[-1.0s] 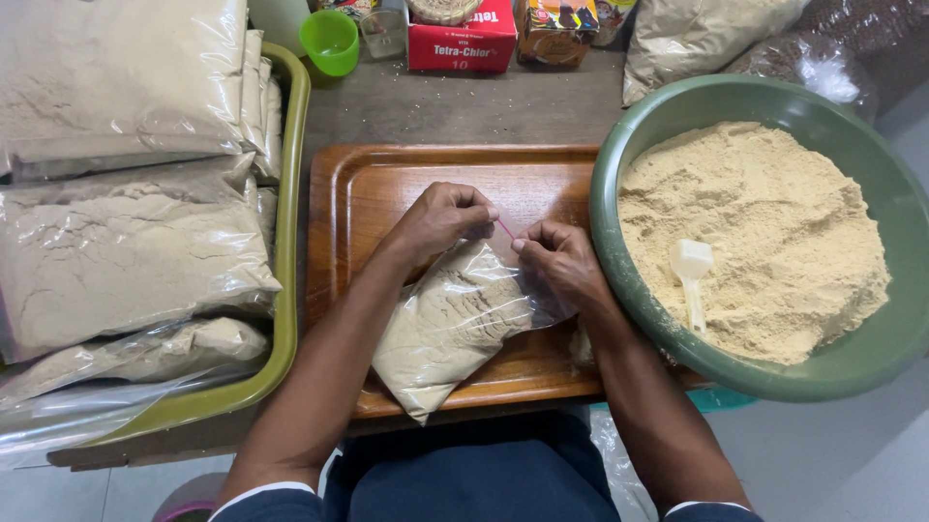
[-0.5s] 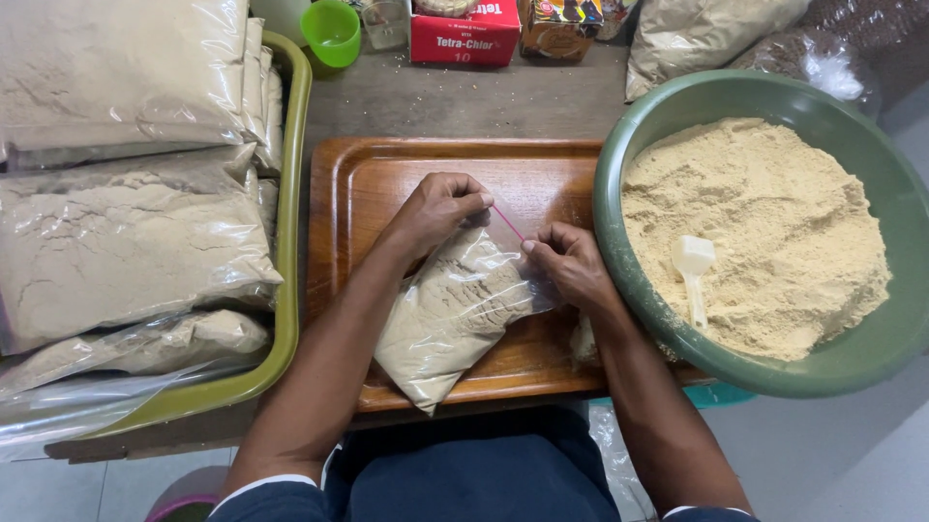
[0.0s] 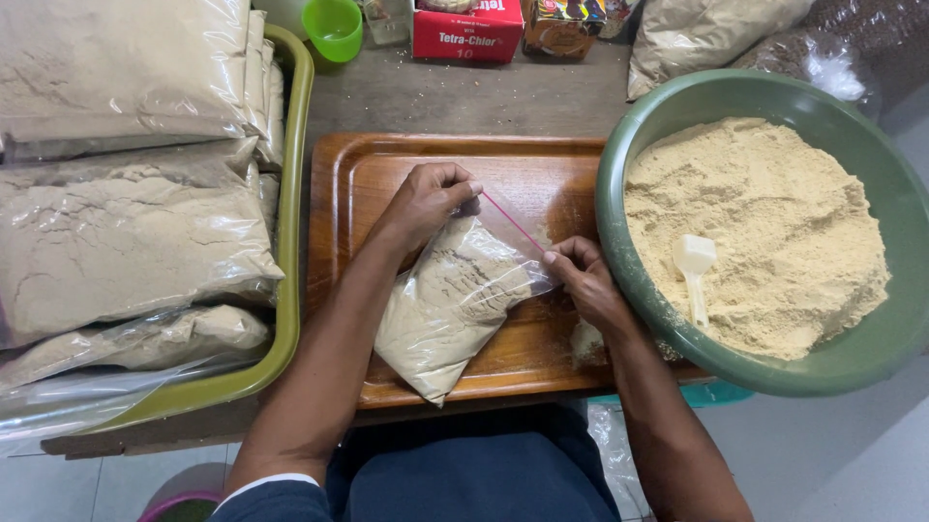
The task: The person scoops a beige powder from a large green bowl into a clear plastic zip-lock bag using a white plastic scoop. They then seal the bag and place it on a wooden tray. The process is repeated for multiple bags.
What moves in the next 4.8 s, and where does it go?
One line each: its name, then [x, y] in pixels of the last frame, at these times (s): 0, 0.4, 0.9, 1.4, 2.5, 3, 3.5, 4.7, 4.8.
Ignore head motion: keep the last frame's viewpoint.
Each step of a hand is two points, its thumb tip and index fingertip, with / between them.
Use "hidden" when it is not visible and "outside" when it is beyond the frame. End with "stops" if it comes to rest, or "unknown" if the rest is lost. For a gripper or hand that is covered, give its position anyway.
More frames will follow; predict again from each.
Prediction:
small zip-lock bag of beige powder: [457, 300] [459, 297] [452, 286] [452, 290] [464, 307] [438, 260] [452, 271] [454, 290] [455, 294]
left hand: [479, 191]/[483, 192] [475, 186]/[478, 190] [445, 176]/[440, 167] [411, 259]/[377, 236] [442, 279]/[433, 249] [391, 255]/[447, 236] [424, 278]/[454, 254] [415, 242]/[398, 197] [439, 246]/[418, 205]
right hand: [547, 252]/[550, 253] [557, 261]/[557, 264] [547, 283]/[545, 271] [487, 309]/[507, 266] [482, 287]/[481, 275] [458, 314]/[444, 255] [483, 278]/[478, 260] [426, 275]/[431, 225] [436, 275]/[426, 233]

